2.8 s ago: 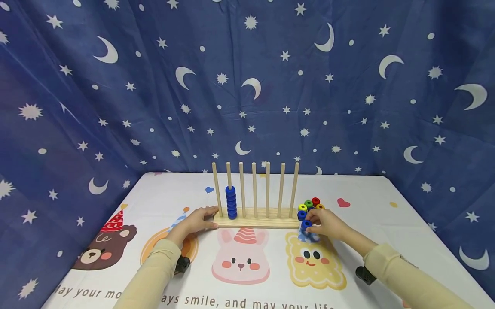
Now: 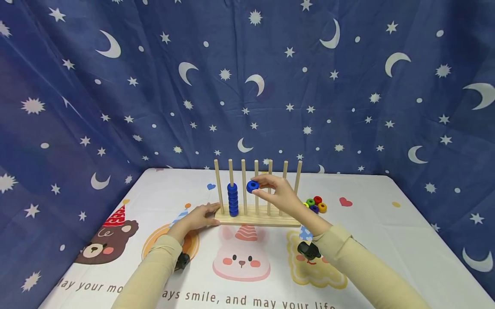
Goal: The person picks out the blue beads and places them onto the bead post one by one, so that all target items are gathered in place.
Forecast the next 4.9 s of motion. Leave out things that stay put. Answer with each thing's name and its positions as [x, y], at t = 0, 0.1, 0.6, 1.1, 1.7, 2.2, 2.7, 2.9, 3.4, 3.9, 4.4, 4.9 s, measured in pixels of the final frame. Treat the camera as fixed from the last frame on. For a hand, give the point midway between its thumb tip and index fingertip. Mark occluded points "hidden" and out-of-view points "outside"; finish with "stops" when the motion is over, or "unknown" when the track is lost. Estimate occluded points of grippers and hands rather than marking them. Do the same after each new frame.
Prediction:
blue bead: [252, 186] [251, 183] [243, 170] [233, 154] [229, 157] [231, 181] stops
right hand: [252, 187] [250, 184] [243, 170] [233, 155] [227, 157] [226, 156] [226, 157] [227, 157] [229, 156] [244, 162] [265, 176] [288, 189]

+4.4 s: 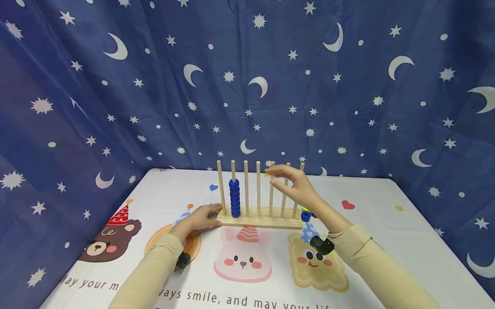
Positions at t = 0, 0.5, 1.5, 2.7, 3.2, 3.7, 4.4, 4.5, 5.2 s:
right hand: [268, 177] [291, 190] [306, 209] [304, 218] [306, 224] stops

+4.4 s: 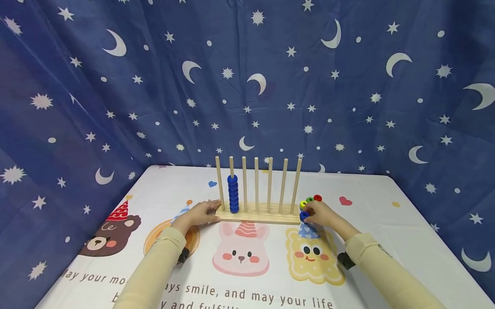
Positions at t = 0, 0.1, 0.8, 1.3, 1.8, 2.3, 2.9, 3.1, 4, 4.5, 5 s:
blue bead: [304, 216] [305, 217] [306, 218] [305, 220] [301, 219] [296, 218] [278, 211] [272, 208] [252, 198] [241, 186] [236, 172]
right hand: [303, 217] [303, 217] [305, 219] [303, 221] [300, 221] [294, 219] [276, 211] [270, 209] [249, 197] [240, 187] [235, 173]

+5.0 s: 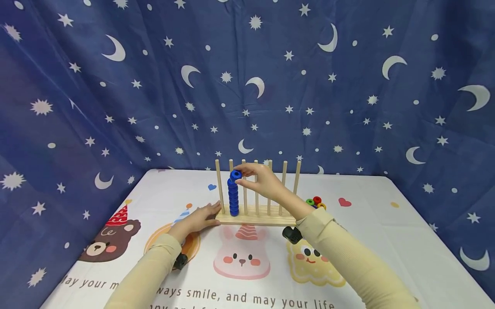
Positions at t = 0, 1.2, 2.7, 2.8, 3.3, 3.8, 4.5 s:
blue bead: [236, 175] [229, 156] [231, 162] [231, 167] [233, 175] stops
right hand: [235, 175] [227, 157] [227, 161] [228, 162] [230, 158] [230, 157] unknown

